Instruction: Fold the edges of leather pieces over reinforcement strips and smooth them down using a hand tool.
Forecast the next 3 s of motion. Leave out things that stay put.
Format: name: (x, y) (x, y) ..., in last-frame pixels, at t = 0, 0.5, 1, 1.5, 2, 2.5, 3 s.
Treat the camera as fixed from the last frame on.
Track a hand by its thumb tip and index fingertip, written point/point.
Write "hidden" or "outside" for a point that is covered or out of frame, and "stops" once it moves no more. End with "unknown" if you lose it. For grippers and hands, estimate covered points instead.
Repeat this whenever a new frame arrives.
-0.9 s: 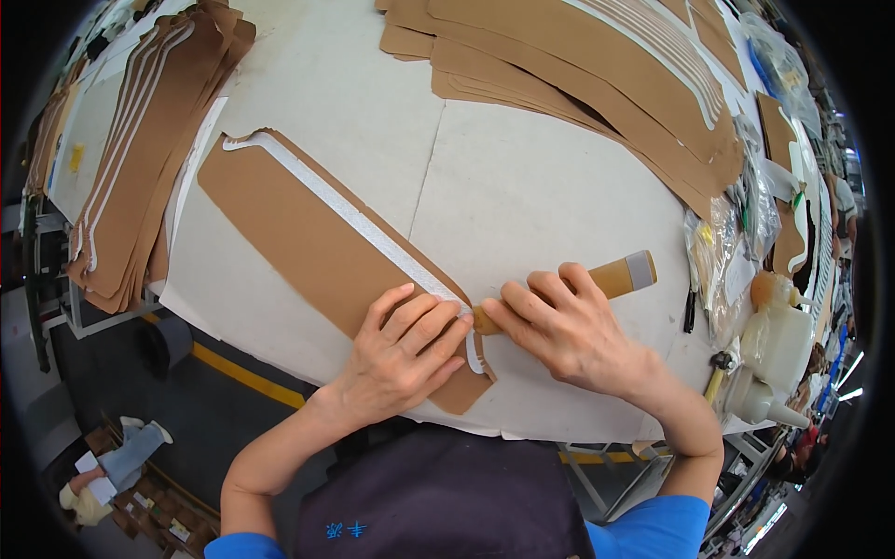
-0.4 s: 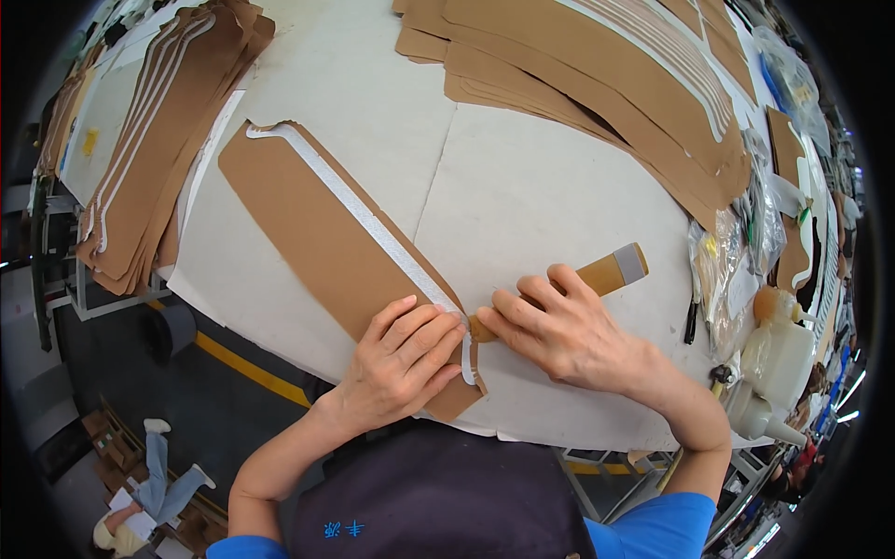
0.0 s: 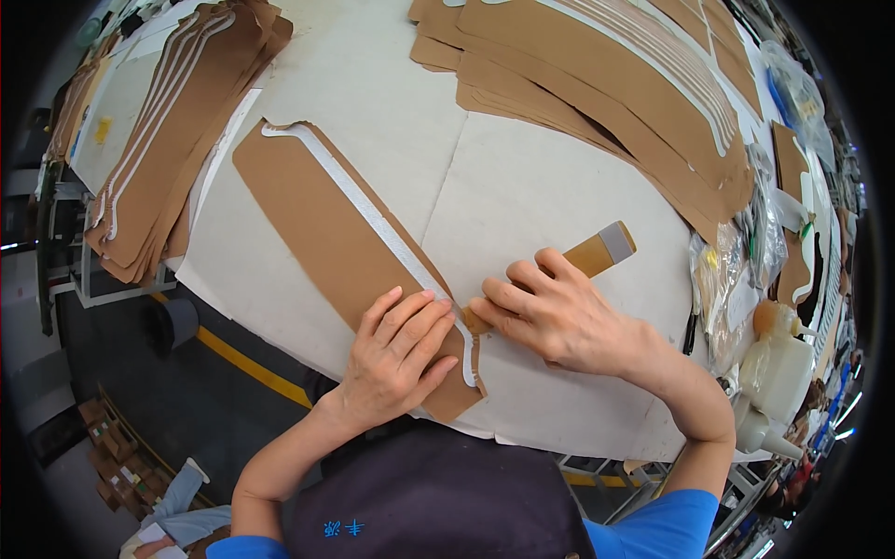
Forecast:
brown leather piece with white reinforcement strip: (358, 267) (353, 263) (354, 255) (345, 242) (346, 238) (340, 234) (356, 294)
flat tan hand tool with gray end: (552, 278) (527, 248) (499, 210) (455, 161) (422, 127) (393, 98) (421, 157)
left hand: (445, 361)/(452, 328) (437, 338)/(434, 298) (410, 306)/(404, 266) (388, 275)/(377, 232) (355, 226)/(336, 185) (344, 208)/(315, 160) (370, 283)/(340, 227)
right hand: (511, 328)/(486, 302) (493, 299)/(465, 279) (470, 260)/(440, 245) (448, 214)/(397, 194) (420, 178)/(364, 161) (395, 145)/(338, 132) (423, 217)/(356, 190)

